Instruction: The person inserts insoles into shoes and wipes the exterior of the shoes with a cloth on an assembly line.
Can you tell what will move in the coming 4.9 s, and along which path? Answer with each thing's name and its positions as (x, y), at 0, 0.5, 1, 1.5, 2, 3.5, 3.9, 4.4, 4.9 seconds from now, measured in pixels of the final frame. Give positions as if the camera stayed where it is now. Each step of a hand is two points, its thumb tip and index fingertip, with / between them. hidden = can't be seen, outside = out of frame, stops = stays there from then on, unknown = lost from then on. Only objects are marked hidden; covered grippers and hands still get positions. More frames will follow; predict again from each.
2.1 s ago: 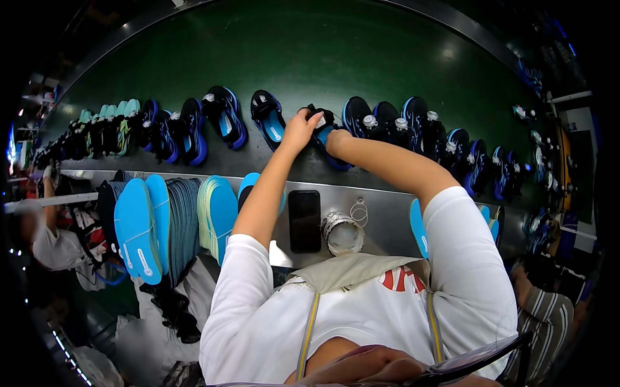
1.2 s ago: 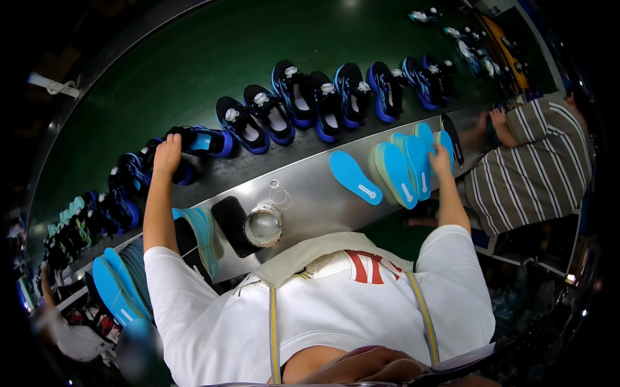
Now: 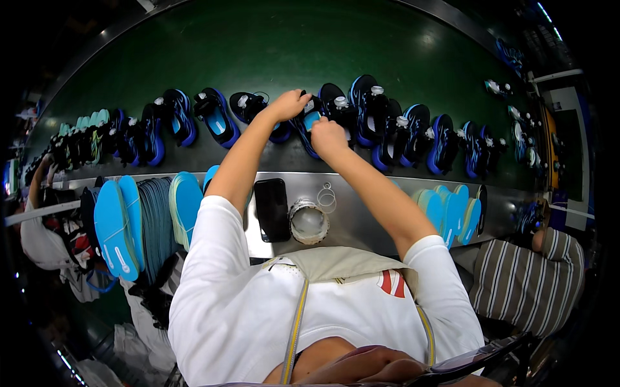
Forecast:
black and blue sneaker: (308, 126) (306, 125) (305, 124) (304, 126) (305, 121) (302, 110) stops
black and blue sneaker: (336, 108) (336, 108) (336, 108) (336, 108) (336, 108) (331, 120) (331, 116) (323, 115) (323, 116)
blue insole: (313, 122) (313, 130) (306, 128) stops
blue insole: hidden hidden hidden hidden hidden (337, 123) (329, 119) (323, 117) (321, 118)
left hand: (311, 95)/(302, 98) (308, 97)/(298, 107) (304, 97)/(296, 107) (302, 103)/(295, 93) (287, 107)/(289, 103) (331, 89)/(321, 89) (331, 90)/(317, 92) (327, 93)/(313, 100) (323, 90)/(307, 87)
right hand: (317, 134)/(319, 130) (314, 139)/(316, 134) (307, 134)/(307, 133) (309, 140)/(308, 139) (400, 151)/(402, 138) (337, 122)/(341, 125) (331, 136)/(337, 130) (326, 130)/(327, 128) (325, 138)/(325, 136)

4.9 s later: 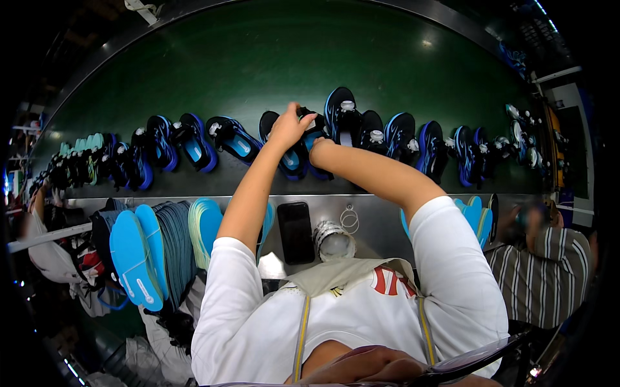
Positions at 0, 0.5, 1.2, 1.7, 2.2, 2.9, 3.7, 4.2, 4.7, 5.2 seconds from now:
black and blue sneaker: (313, 141) (309, 141) (313, 142) (293, 133) stops
black and blue sneaker: (342, 117) (342, 117) (342, 117) (344, 125) (351, 145) (347, 147) (337, 147) (329, 141) (327, 131) (332, 129)
black and blue sneaker: (371, 134) (371, 134) (388, 137) (368, 131) stops
blue insole: (405, 221) (405, 221) (405, 221) (425, 225) (429, 174) (361, 150) (340, 145) (344, 153) (336, 132) (345, 138)
left hand: (311, 115)/(296, 111) (301, 135)/(299, 122) (295, 122)/(291, 120) (348, 114)/(330, 103) (356, 115)/(338, 119) (348, 119)/(332, 121) (344, 124)/(331, 130) (334, 138)/(332, 128) (310, 114)/(310, 110) (372, 127)/(356, 123)
right hand: (317, 161)/(317, 158) (307, 176)/(321, 178) (409, 170)/(407, 159) (416, 242)/(428, 236) (426, 195)/(429, 187) (357, 167)/(364, 151) (346, 160)/(345, 158) (338, 177)/(352, 177) (474, 215)/(483, 210) (506, 216)/(507, 214)

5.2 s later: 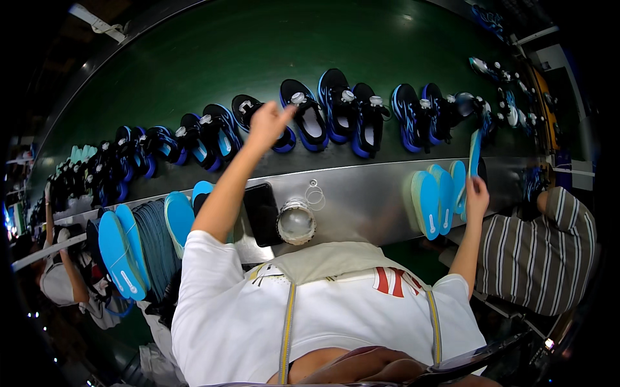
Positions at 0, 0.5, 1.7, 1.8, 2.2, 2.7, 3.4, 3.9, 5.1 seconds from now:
black and blue sneaker: (304, 116) (301, 114) (291, 120) (291, 120) (294, 122) (288, 120) (292, 115) stops
black and blue sneaker: (336, 104) (336, 104) (336, 104) (336, 104) (336, 104) (336, 104) (336, 104) (331, 100) (349, 115)
blue insole: (475, 160) (304, 135) (288, 118) (289, 118) (291, 121) (295, 125) (300, 120) stops
blue insole: hidden hidden hidden hidden hidden hidden (453, 201) (462, 194) (358, 120)
left hand: (289, 112)/(274, 111) (298, 93)/(285, 98) (286, 97)/(275, 105) (286, 97)/(275, 106) (283, 95)/(274, 84) (279, 109)/(273, 103) (269, 96)/(267, 103) (334, 105)/(331, 81) (351, 92)/(337, 100)
right hand: (469, 178)/(472, 177) (302, 136)/(308, 138) (297, 133)/(298, 131) (296, 133)/(297, 131) (298, 137)/(300, 136) (317, 156)/(310, 134) (441, 185)/(450, 173) (456, 215)/(469, 215) (364, 130)/(366, 127)

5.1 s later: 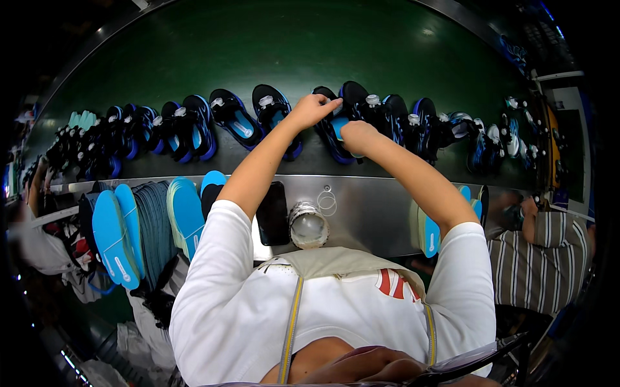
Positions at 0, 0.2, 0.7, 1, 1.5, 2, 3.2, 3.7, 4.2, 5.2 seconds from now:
blue insole: (343, 132) (337, 130) (333, 138) (337, 146) (340, 150) hidden hidden (343, 131) (351, 139) (373, 149)
left hand: (340, 103)/(325, 108) (338, 103)/(322, 111) (332, 112)/(316, 116) (333, 113)/(316, 116) (332, 116)/(317, 119) (328, 115)/(314, 118) (333, 127)/(325, 113) (322, 108)/(311, 103) (324, 114)/(318, 105) (352, 102)/(342, 89)
right hand: (348, 142)/(350, 139) (340, 136)/(340, 134) (336, 142)/(336, 140) (334, 141)/(335, 131) (341, 151)/(340, 149) (332, 143)/(331, 142) (315, 133)/(311, 123) (329, 157)/(330, 135) (380, 162)/(392, 149) (463, 234)/(470, 227)

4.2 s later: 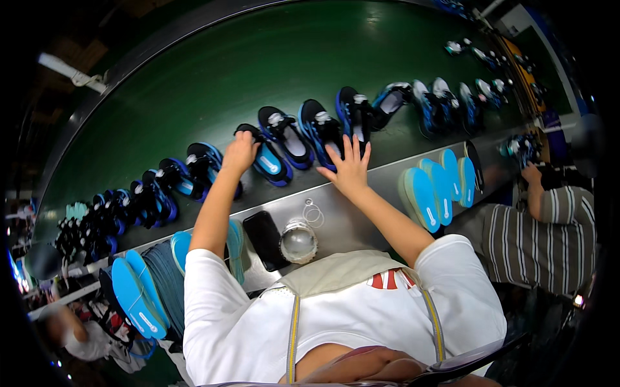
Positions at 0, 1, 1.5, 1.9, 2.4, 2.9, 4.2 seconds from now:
black and blue sneaker: (263, 155) (248, 161) stops
black and blue sneaker: (285, 137) (285, 137) (300, 145) (298, 148) (293, 148) (289, 152) (277, 156)
blue insole: (268, 162) (255, 165) stops
blue insole: hidden (452, 185) (325, 151) (309, 154) (297, 154) hidden (289, 162)
left hand: (256, 145)/(247, 139) (262, 127)/(252, 118) (285, 120)/(278, 122) (286, 125)/(280, 127) (285, 129)/(277, 126) (280, 131)/(274, 135) (248, 116)/(246, 123)
right hand: (319, 168)/(326, 151) (452, 204)/(459, 194) (330, 148)/(335, 148) (314, 149)/(318, 148) (311, 167)/(316, 156) (300, 160)/(300, 157) (426, 209)/(436, 200)

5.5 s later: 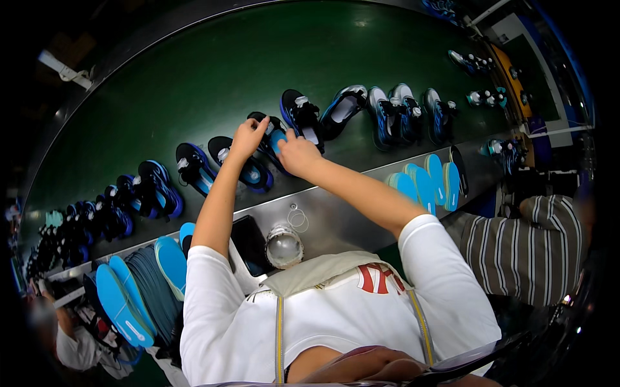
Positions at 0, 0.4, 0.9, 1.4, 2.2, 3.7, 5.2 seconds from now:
black and blue sneaker: (302, 119) (302, 119) (302, 119) (302, 119) (302, 119) (316, 134) (315, 138)
blue insole: (278, 141) (292, 161) hidden hidden (288, 145) (292, 154) (292, 154)
left hand: (268, 118)/(258, 129) (270, 118)/(261, 131) (266, 118)/(257, 134) (267, 117)/(258, 133) (272, 129)/(265, 127) (311, 107)/(296, 115) (306, 115)/(290, 118)
right hand: (284, 157)/(287, 149) (289, 160)/(286, 157) (281, 155)/(282, 152) (288, 158)/(284, 154) (295, 173)/(292, 159) (325, 138)/(324, 137) (318, 150)/(320, 150)

